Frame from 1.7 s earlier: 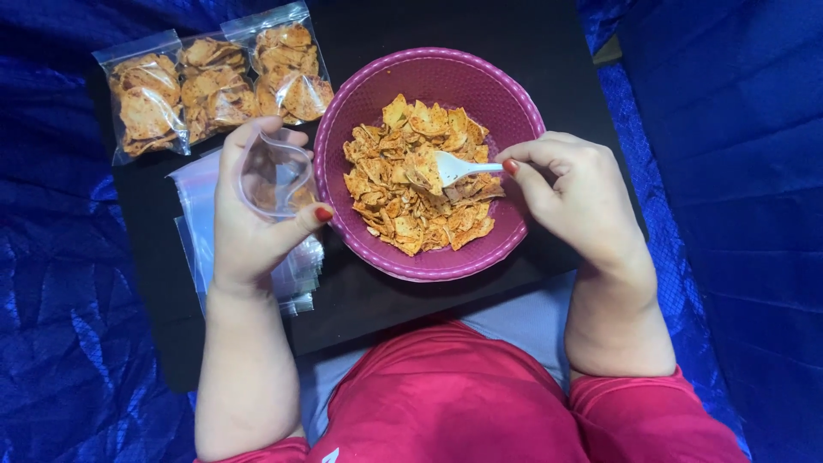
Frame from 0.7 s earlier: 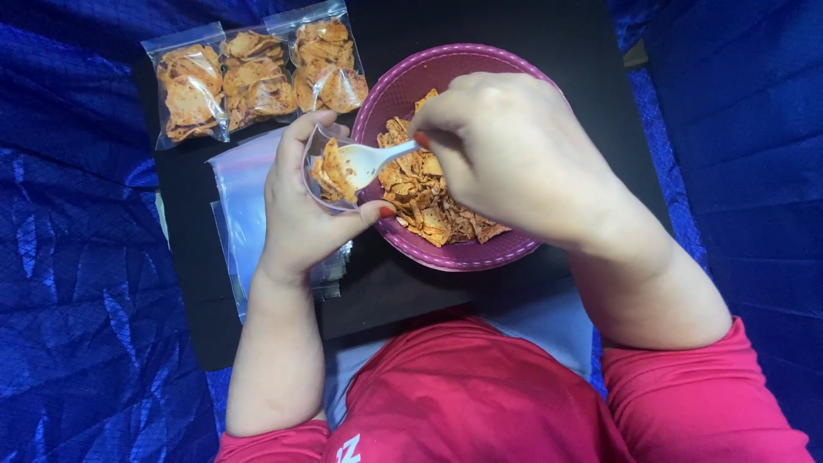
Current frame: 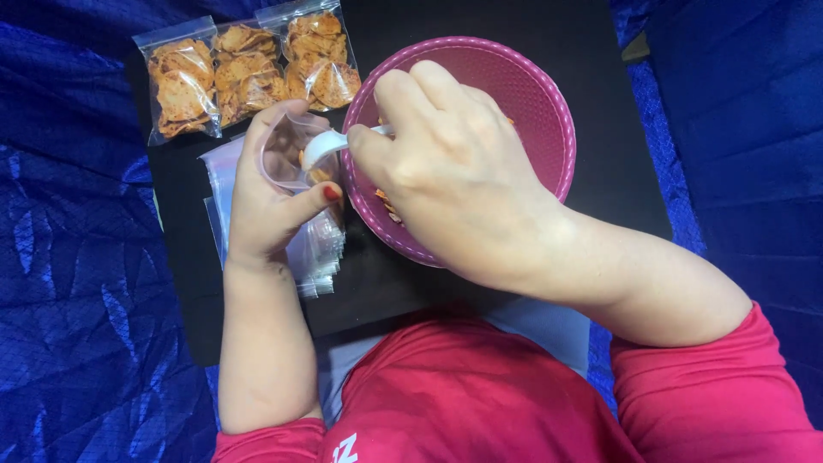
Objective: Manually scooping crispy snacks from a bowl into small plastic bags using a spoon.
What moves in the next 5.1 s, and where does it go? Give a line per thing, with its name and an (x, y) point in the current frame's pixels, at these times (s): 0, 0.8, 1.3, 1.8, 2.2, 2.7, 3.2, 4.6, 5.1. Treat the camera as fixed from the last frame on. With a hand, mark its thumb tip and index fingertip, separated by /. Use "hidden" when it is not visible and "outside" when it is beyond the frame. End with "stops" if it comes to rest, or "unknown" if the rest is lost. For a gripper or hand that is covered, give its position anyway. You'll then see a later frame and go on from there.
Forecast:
white plastic spoon: (342, 141) hidden hidden hidden hidden hidden hidden (501, 179) (543, 70)
open clear zip bag: (301, 157) (290, 163) (288, 167) (289, 166) (285, 163) (281, 165) (274, 164) (305, 162) (333, 166)
magenta plastic bowl: (459, 152) (459, 152) (459, 152) (459, 152) (459, 152) (459, 152) (459, 152) (459, 152) (476, 114)
left hand: (336, 191)/(303, 107) (334, 204)/(313, 115) (330, 209)/(309, 114) (332, 206)/(308, 113) (333, 204)/(311, 115) (335, 201)/(307, 113) (334, 199)/(306, 110) (343, 192)/(312, 117) (380, 201)/(352, 123)
right hand: (369, 134)/(392, 146) (333, 150)/(325, 129) (342, 151)/(340, 155) (332, 159)/(324, 133) (333, 153)/(326, 141) (321, 155)/(321, 160) (306, 151)/(309, 157) (553, 186)/(541, 180) (583, 96)/(576, 84)

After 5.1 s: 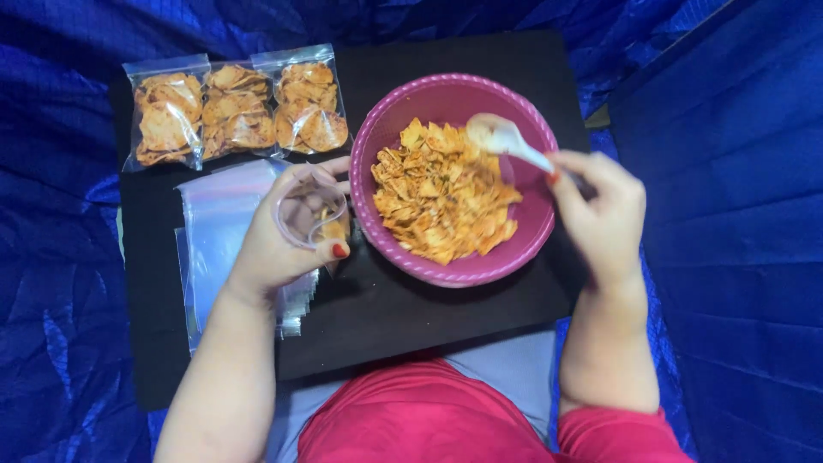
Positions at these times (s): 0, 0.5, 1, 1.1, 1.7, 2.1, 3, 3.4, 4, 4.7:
white plastic spoon: (517, 145) (476, 149) (441, 186) (439, 187) (431, 188) (441, 197) (441, 205) (459, 211) (470, 212) (459, 180)
open clear zip bag: (316, 219) (289, 196) (298, 189) (299, 195) (302, 200) (304, 199) (306, 198) (307, 198) (306, 197) (291, 192)
left hand: (360, 255)/(338, 178) (315, 224)/(297, 162) (286, 200)/(303, 150) (290, 213)/(312, 158) (298, 223)/(323, 153) (307, 229)/(326, 152) (313, 228)/(330, 153) (314, 230)/(330, 153) (313, 231)/(331, 155) (309, 228)/(314, 156)
right hand: (552, 171)/(546, 161) (521, 136)/(513, 138) (468, 168)/(481, 203) (475, 173)/(481, 209) (472, 181)/(458, 186) (468, 181)/(467, 184) (473, 182)/(467, 191) (500, 182)/(483, 199) (495, 190)/(493, 196) (486, 161)/(486, 163)

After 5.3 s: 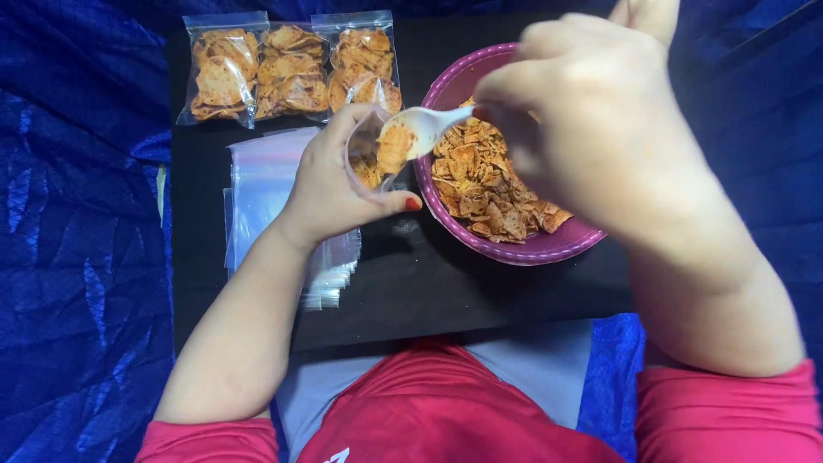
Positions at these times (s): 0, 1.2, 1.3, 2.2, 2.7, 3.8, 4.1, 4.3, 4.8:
white plastic spoon: (438, 122) (511, 129) (509, 140) (550, 156) (534, 149) (536, 105) (493, 121) (433, 133) (422, 120)
left hand: (420, 199)/(388, 124) (391, 185)/(389, 124) (393, 187)/(391, 123) (392, 187)/(393, 124) (390, 183)/(393, 121) (396, 200)/(388, 126) (413, 211)/(394, 124) (415, 214)/(389, 124) (408, 208)/(390, 120)
right hand: (498, 99)/(488, 114) (546, 113)/(550, 122) (531, 126)/(546, 124) (572, 149)/(576, 156) (545, 141)/(548, 150) (571, 97)/(576, 105) (534, 104)/(537, 114) (465, 111)/(474, 114) (466, 103)/(465, 109)

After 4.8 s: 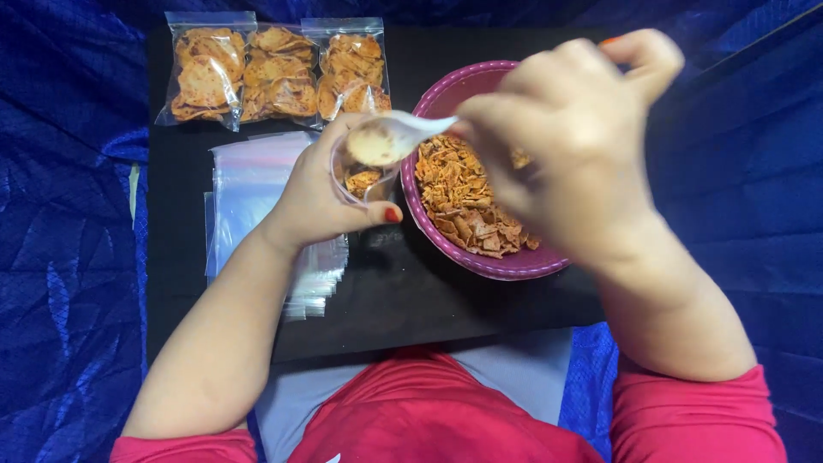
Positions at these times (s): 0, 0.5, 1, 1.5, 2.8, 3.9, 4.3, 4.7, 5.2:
white plastic spoon: (419, 130) (540, 129) (495, 147) (538, 155) (499, 131) (533, 135) (522, 155) (509, 156) (502, 170)
left hand: (400, 216)/(383, 126) (380, 194)/(383, 132) (386, 198)/(385, 129) (388, 201)/(386, 129) (389, 199)/(384, 130) (392, 204)/(384, 135) stops
right hand: (463, 115)/(463, 121) (581, 120)/(581, 125) (546, 133)/(529, 144) (588, 139)/(568, 147) (560, 165)/(517, 129) (560, 137)/(561, 128) (551, 152)/(548, 146) (546, 157)/(533, 153) (527, 163)/(524, 166)

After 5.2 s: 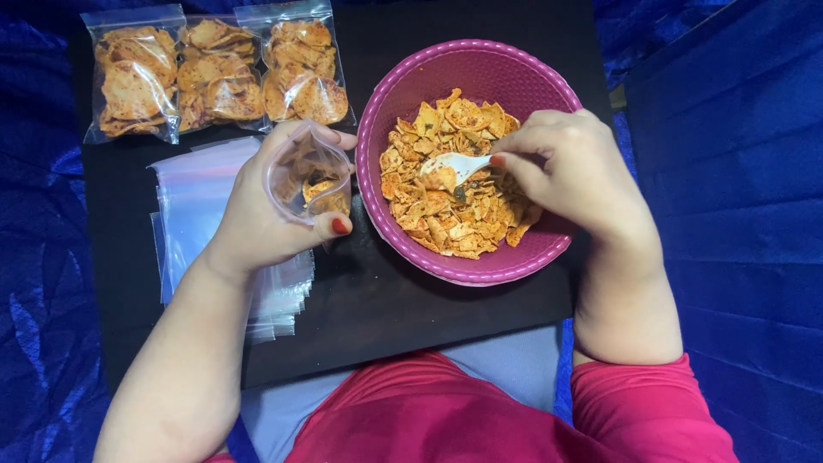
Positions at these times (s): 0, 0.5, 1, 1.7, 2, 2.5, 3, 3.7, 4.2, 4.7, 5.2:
white plastic spoon: (472, 165) (478, 158) (430, 149) (400, 134) (506, 142) (560, 211) (552, 179) (473, 226) (489, 157) (506, 216) (477, 204)
open clear zip bag: (314, 181) (313, 182) (321, 190) (309, 183) (295, 184) (307, 185) (309, 186) stops
left hand: (349, 223)/(333, 143) (350, 227)/(334, 145) (367, 238)/(340, 144) (348, 229)/(326, 126) (311, 218)/(315, 135) (331, 224)/(329, 140) (334, 231)/(329, 144) stops
right hand: (499, 155)/(496, 158) (514, 148)/(504, 147) (467, 133)/(468, 136) (440, 126)/(437, 127) (547, 138)/(541, 132) (598, 207)/(601, 226) (589, 175)/(591, 189) (492, 219)/(513, 224) (529, 150)/(554, 175) (537, 215)/(545, 212) (509, 217)/(509, 230)

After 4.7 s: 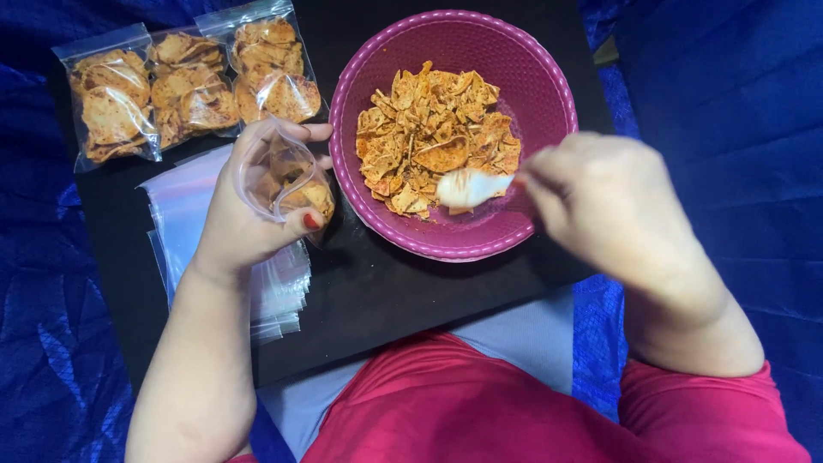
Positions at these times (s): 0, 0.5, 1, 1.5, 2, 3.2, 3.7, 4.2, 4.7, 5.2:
white plastic spoon: (491, 186) (463, 179) (442, 177) (457, 182) (449, 162) (423, 76) (436, 115) (431, 118) (430, 113) (450, 157)
open clear zip bag: (287, 180) (288, 183) (286, 183) (288, 185) (299, 187) (287, 185) (301, 194) (310, 186) stops
left hand: (314, 219)/(301, 138) (315, 222)/(303, 142) (319, 224)/(305, 142) (321, 229)/(303, 139) (342, 239)/(311, 140) (298, 219)/(295, 135) (316, 240)/(320, 130) (354, 228)/(340, 150) (359, 223)/(341, 150) (358, 220)/(342, 149)
right hand: (522, 181)/(531, 177) (496, 187)/(499, 200) (462, 176)/(459, 173) (488, 177)/(478, 173) (485, 154)/(478, 153) (472, 60)/(463, 57) (466, 95)/(471, 95) (468, 95)/(467, 98) (466, 91)/(463, 88) (495, 117)/(472, 131)

